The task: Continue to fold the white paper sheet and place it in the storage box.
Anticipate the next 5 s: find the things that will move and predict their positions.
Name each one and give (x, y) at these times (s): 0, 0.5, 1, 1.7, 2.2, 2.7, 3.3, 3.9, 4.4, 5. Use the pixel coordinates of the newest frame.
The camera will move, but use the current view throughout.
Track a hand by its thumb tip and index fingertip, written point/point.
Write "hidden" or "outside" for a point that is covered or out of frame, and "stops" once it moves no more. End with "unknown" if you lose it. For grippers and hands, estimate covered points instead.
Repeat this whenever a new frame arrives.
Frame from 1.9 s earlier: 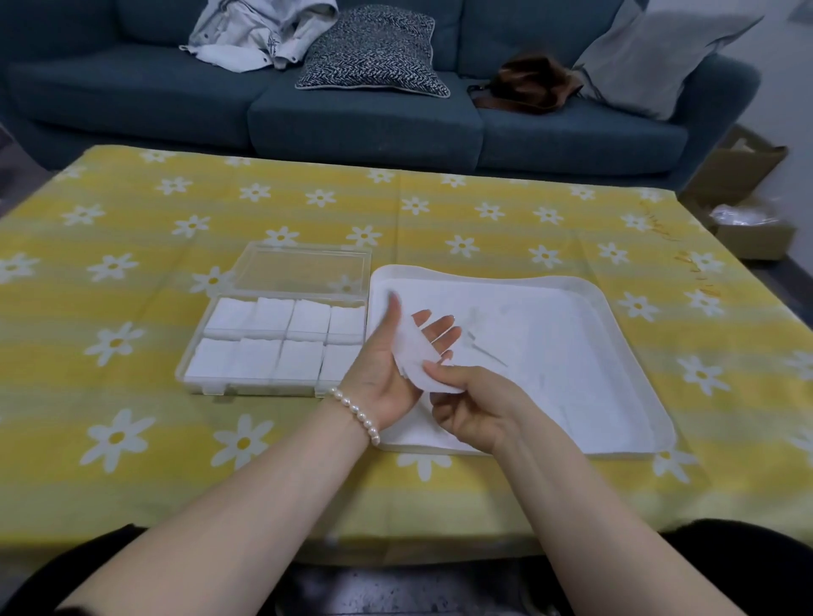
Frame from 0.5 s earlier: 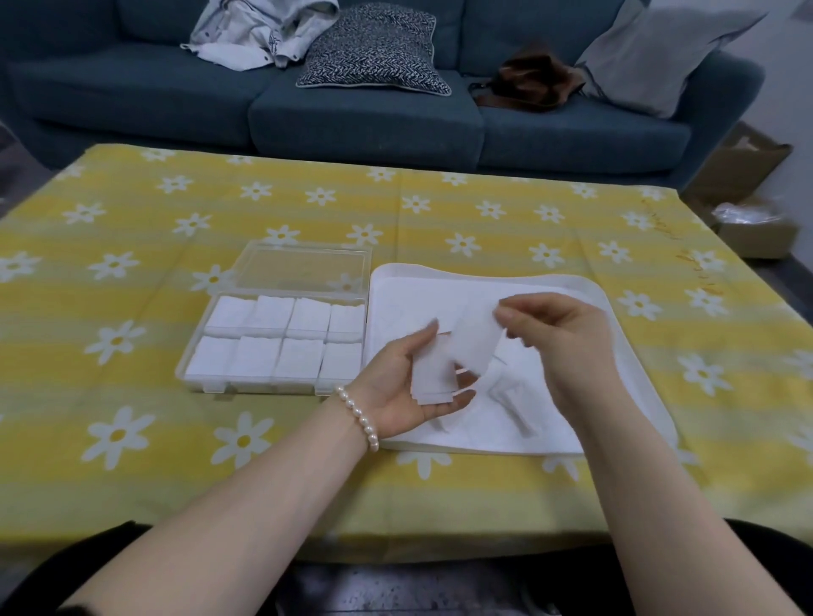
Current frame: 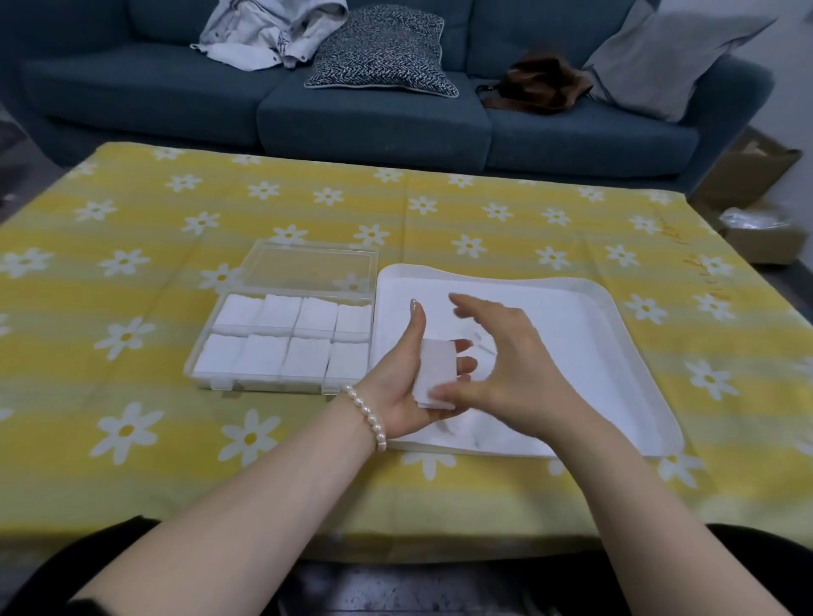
stack of white paper sheets: (436, 372) (438, 379) (447, 371) (445, 377) (445, 376) (448, 380) (452, 369) (449, 369) (451, 380) (417, 387)
left hand: (417, 296)/(472, 346) (425, 295)/(496, 342) (426, 320)/(493, 359) (405, 314)/(492, 358) (410, 312)/(494, 352) (437, 331)/(490, 363) (423, 306)/(493, 351) (453, 327)/(485, 344) (435, 305)/(500, 356) (419, 421)/(460, 380)
right hand: (429, 385)/(443, 295) (425, 407)/(422, 304) (432, 401)/(438, 297) (437, 342)/(470, 315) (424, 336)/(454, 309) (429, 411)/(438, 341) (433, 399)/(440, 342) (424, 406)/(429, 331) (420, 426)/(433, 323) (430, 376)/(433, 379)

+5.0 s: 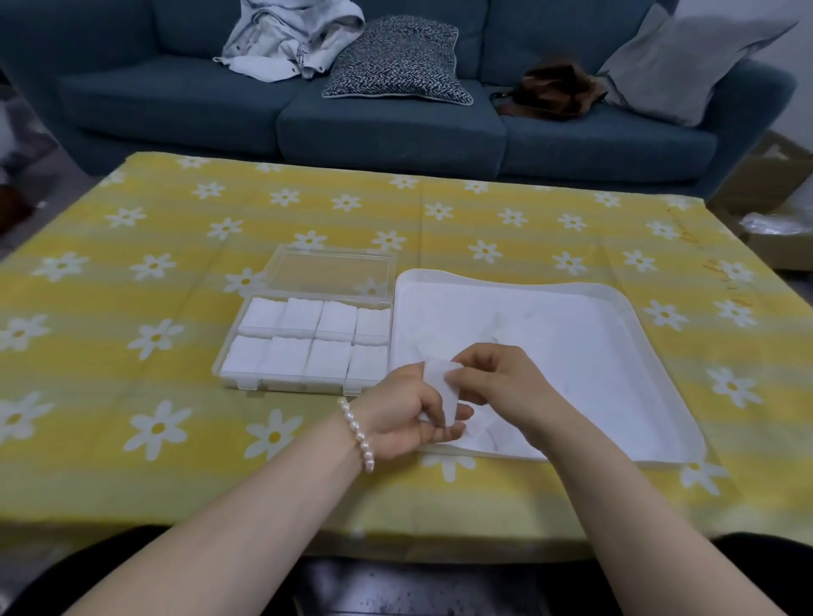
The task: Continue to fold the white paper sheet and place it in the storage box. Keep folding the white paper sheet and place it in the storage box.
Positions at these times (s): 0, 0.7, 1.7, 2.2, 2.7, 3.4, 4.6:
stack of white paper sheets: (440, 389) (360, 358) hidden hidden (370, 361) hidden hidden
white paper sheet: hidden hidden (442, 358) (449, 345) (427, 356) (364, 358) (378, 362)
left hand: (439, 422)/(479, 383) (336, 355)/(352, 350) (371, 353)/(383, 356) (419, 324)/(417, 318) (432, 331)/(454, 333) (360, 355)/(344, 345) (381, 368)/(380, 345)
right hand: (450, 378)/(453, 382) (371, 344)/(383, 338) (440, 347)/(461, 329) (442, 345)/(474, 337) (442, 357)/(456, 348) (383, 360)/(390, 348) (476, 341)/(478, 328)

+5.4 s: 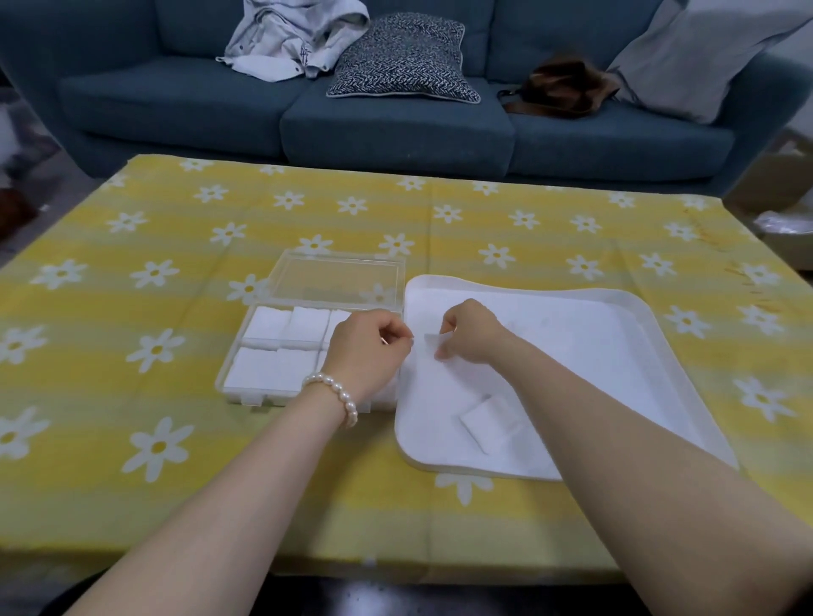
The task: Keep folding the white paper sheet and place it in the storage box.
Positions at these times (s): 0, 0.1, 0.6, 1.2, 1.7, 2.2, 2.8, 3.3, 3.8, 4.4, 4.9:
folded white paper sheets: (436, 345) (429, 349) (451, 333) (483, 374) (487, 398) (489, 392) (482, 392) (487, 399) (476, 390) (494, 406) (489, 408)
left hand: (404, 337)/(414, 340) (403, 338)/(413, 343) (429, 325)/(419, 323) (456, 346)/(463, 355) (491, 384)/(502, 383) (471, 348)/(516, 373) (451, 334)/(518, 368) (451, 330)/(541, 376) (461, 322)/(512, 361) (515, 390)/(535, 389) (509, 393)/(526, 391)
right hand: (438, 357)/(449, 342) (442, 355)/(446, 341) (454, 351)/(464, 325) (497, 382)/(510, 374) (504, 392)/(500, 383) (491, 372)/(494, 376) (483, 372)/(508, 365) (484, 430)/(485, 368) (598, 401)/(604, 374) (624, 457)/(648, 424) (605, 444)/(612, 424)

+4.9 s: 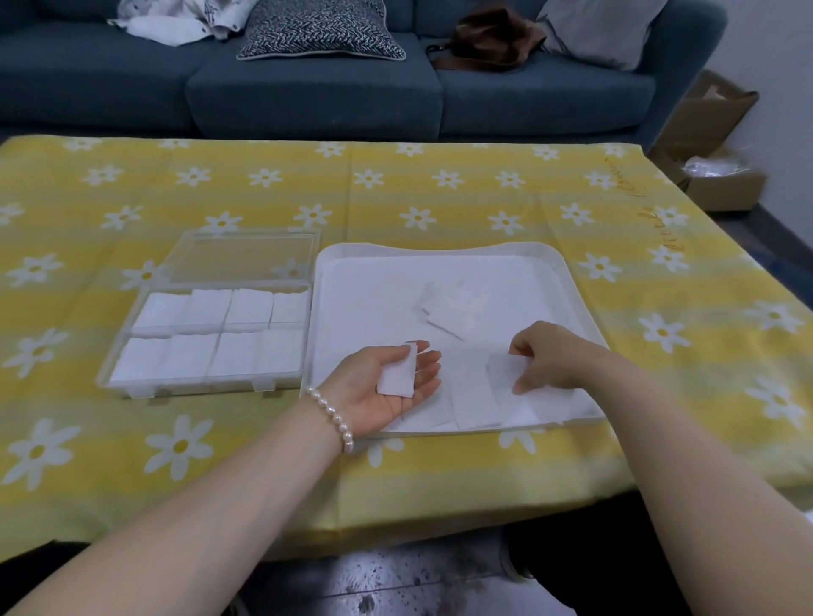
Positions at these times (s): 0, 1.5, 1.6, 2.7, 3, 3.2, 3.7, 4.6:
folded white paper sheets: (398, 371) (391, 352) (385, 350) (411, 363) (365, 329) (356, 330) (379, 365) (371, 357)
left hand: (417, 354)/(432, 349) (397, 323)/(412, 321) (388, 318)/(410, 316) (401, 283)/(448, 321) (383, 302)/(401, 292) (373, 305)/(390, 296) (394, 322)/(412, 347) (344, 286)/(419, 334)
right hand: (516, 392)/(521, 372) (388, 365)/(409, 352) (392, 357)/(421, 342) (398, 321)/(407, 322) (439, 394)/(433, 370) (435, 404)/(429, 369) (441, 389)/(445, 372) (389, 351)/(386, 332)

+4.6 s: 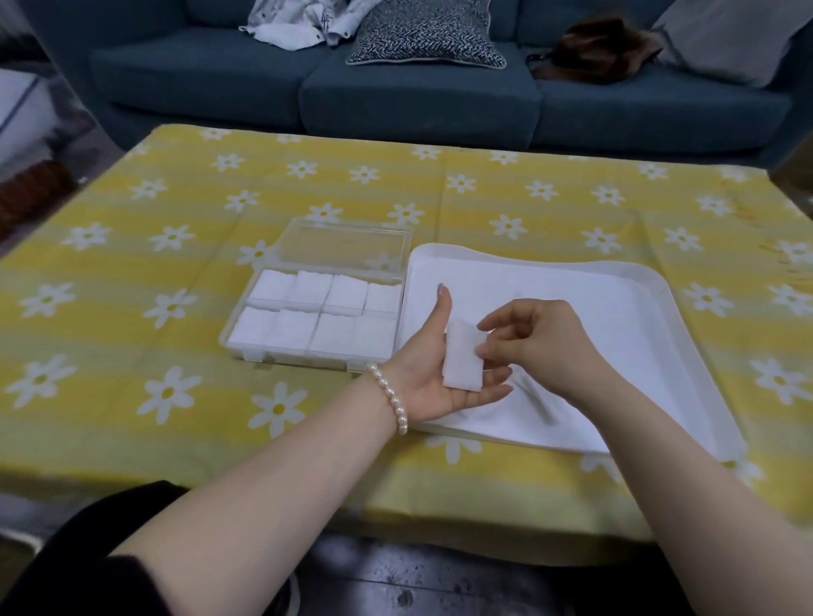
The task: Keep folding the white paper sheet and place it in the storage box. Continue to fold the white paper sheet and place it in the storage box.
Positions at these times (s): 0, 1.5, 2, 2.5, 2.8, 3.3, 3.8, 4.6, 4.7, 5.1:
folded white paper sheets: (464, 356) (475, 362) (479, 374) (490, 358) (499, 357) (499, 359) (373, 308) (261, 330) (264, 330) (268, 326)
left hand: (447, 283)/(516, 341) (435, 282)/(528, 331) (448, 293)/(531, 353) (478, 320)/(528, 348) (456, 281)/(539, 351) (516, 359)/(529, 359) (374, 318)/(375, 314) (236, 333)/(237, 323) (235, 331)/(243, 321) (260, 319)/(282, 322)
right hand: (481, 352)/(483, 334) (453, 406)/(455, 282) (485, 350)/(489, 359) (506, 301)/(493, 316) (540, 341)/(483, 309) (521, 328)/(483, 316) (385, 295)/(394, 301) (265, 315)/(285, 323) (268, 317)/(288, 320) (374, 259)/(376, 261)

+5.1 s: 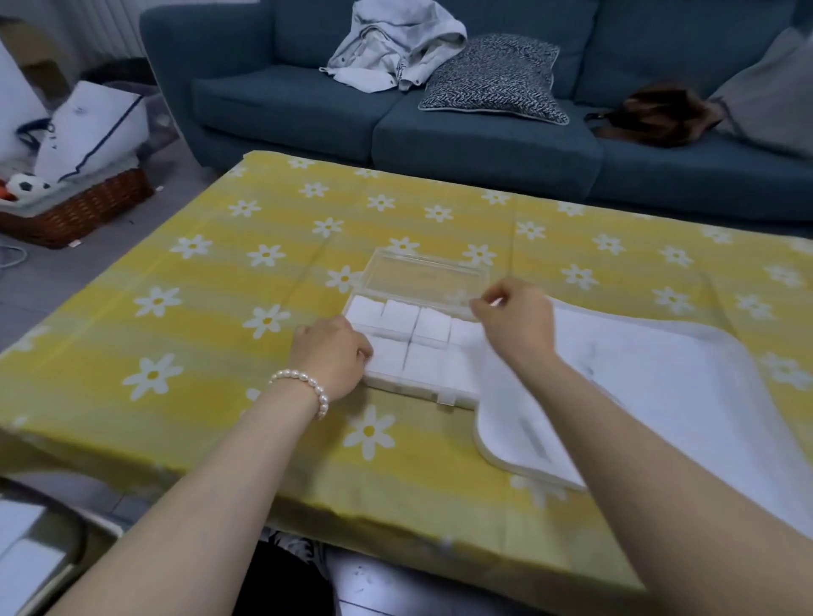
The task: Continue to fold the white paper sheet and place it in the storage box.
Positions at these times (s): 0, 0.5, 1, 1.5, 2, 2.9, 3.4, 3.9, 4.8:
white paper squares: (561, 440) (561, 440) (577, 431) (595, 422) (617, 385) (617, 395) (573, 386) (577, 406) (606, 397)
left hand: (356, 342)/(372, 347) (485, 350)/(499, 350) (579, 449)/(554, 396) (582, 404)/(579, 398) (594, 367)/(587, 368) (602, 385)/(606, 386) (569, 376)/(569, 369) (564, 396)/(575, 391) (594, 395)/(614, 394)
right hand: (474, 299)/(478, 302) (641, 404)/(641, 397) (634, 394)/(647, 379) (608, 377)/(613, 385) (616, 386)/(623, 388) (619, 406)/(621, 392) (646, 435)/(660, 425) (663, 447)/(675, 419) (607, 396)/(626, 396)

